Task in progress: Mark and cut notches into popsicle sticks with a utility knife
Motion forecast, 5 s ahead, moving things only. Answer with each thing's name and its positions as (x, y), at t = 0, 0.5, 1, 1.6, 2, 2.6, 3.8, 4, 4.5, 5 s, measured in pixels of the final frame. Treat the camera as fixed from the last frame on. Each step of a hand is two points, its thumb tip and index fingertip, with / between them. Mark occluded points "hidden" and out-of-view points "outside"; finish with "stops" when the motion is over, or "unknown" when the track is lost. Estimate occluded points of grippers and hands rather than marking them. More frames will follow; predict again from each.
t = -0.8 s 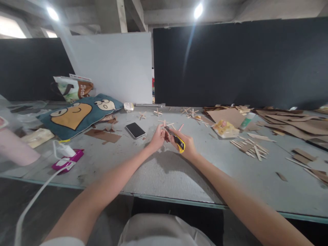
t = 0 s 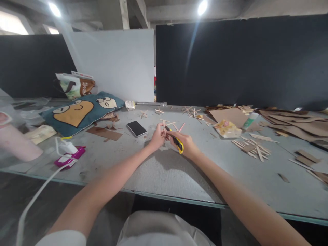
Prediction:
yellow and black utility knife: (175, 139) (173, 144) (173, 136) (169, 137) stops
left hand: (168, 130)/(166, 128) (166, 130)/(167, 128) (167, 132)/(167, 127) (165, 136)/(167, 129) (164, 138)/(167, 132) (165, 139)/(168, 133) (164, 138)/(167, 132) stops
right hand: (171, 140)/(165, 136) (171, 141)/(167, 143) (175, 139)/(169, 130) (171, 140)/(169, 139) stops

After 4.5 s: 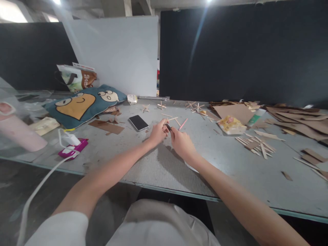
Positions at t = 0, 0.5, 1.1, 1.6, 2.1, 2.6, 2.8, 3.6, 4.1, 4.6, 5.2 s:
left hand: (166, 130)/(170, 125) (166, 130)/(169, 125) (166, 131)/(170, 127) (167, 131)/(169, 127) (166, 130)/(168, 126) (167, 132)/(169, 127) (166, 132)/(170, 127) (167, 132)/(170, 128) (166, 133)/(170, 128) (167, 133)/(171, 127) (174, 123)/(171, 122)

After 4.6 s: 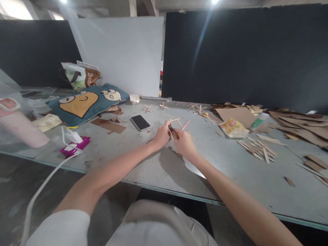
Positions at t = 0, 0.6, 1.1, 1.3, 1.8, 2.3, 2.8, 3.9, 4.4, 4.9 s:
yellow and black utility knife: (174, 133) (176, 129) (178, 134) (178, 133) (176, 129) (175, 130) (175, 130) (187, 111) (182, 118) (187, 128)
wooden popsicle stick: (170, 124) (169, 120) (168, 119) (168, 118) (168, 120) (166, 120) (168, 122) (167, 120) (168, 116) (170, 115)
left hand: (169, 134)/(173, 128) (176, 123)/(173, 122) (173, 122)/(171, 120) (171, 123)/(172, 120) (170, 125)/(172, 122) (171, 128)/(171, 116) (169, 130)/(172, 122) (170, 122)/(169, 119) (173, 115)/(169, 119) (174, 115)/(170, 119)
right hand: (174, 133)/(170, 137) (178, 133)/(171, 131) (177, 132)/(170, 128) (177, 131)/(170, 129) (179, 131)/(172, 134) (175, 131)/(171, 134) (176, 132)/(174, 137) (188, 106)/(185, 107) (184, 120)/(180, 115) (178, 124)/(178, 125)

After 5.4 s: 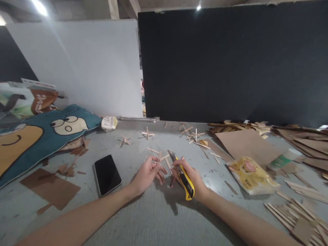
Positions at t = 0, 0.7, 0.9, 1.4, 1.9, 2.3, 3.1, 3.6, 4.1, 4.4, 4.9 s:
wooden popsicle stick: (159, 161) (166, 171) (167, 172) (169, 171) stops
left hand: (164, 163)/(159, 164) (171, 173)/(164, 175) (172, 173)/(164, 175) (171, 172)/(164, 174) (170, 172)/(164, 173) (171, 172)/(165, 174) (170, 171)/(168, 174) (170, 170)/(167, 175) (172, 171)/(168, 176) stops
right hand: (172, 172)/(171, 167) (169, 175)/(166, 173) (169, 175)/(168, 176) (169, 175)/(168, 176) (171, 173)/(171, 176) (171, 173)/(170, 177) (169, 179)/(169, 178) (170, 173)/(168, 175) stops

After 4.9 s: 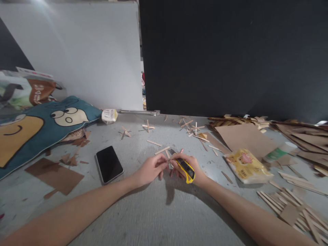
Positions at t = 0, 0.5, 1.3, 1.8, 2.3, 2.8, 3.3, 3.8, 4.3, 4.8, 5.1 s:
wooden popsicle stick: (169, 161) (169, 161) (168, 161) (170, 161) (169, 161) (164, 152) (169, 162) stops
left hand: (171, 163)/(168, 166) (171, 163)/(166, 169) (170, 162)/(162, 175) (170, 163)/(165, 175) (170, 164)/(167, 174) (167, 158)/(165, 168) (171, 163)/(167, 174) (171, 163)/(168, 173) (171, 164)/(167, 176) stops

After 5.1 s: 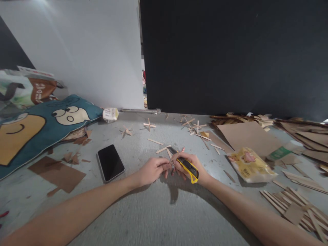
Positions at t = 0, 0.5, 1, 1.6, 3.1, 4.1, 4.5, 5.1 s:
yellow and black utility knife: (187, 167) (185, 169) (185, 166) (187, 167) (184, 164) (177, 160) (175, 162) (188, 175)
wooden popsicle stick: (172, 161) (173, 160) (169, 159) (172, 158) (170, 157) (159, 146) (158, 146) (162, 148)
left hand: (173, 163)/(169, 175) (171, 168)/(167, 177) (171, 161)/(165, 170) (172, 162)/(169, 170) (168, 164)/(167, 171) (163, 151)/(161, 152) (162, 151)/(160, 153) (165, 152)/(161, 157)
right hand: (172, 163)/(173, 166) (172, 167)/(173, 167) (170, 163)/(170, 161) (171, 161)/(171, 163) (169, 164)/(171, 163) (178, 164)/(168, 154) (175, 165)/(168, 157) (174, 169)/(176, 155)

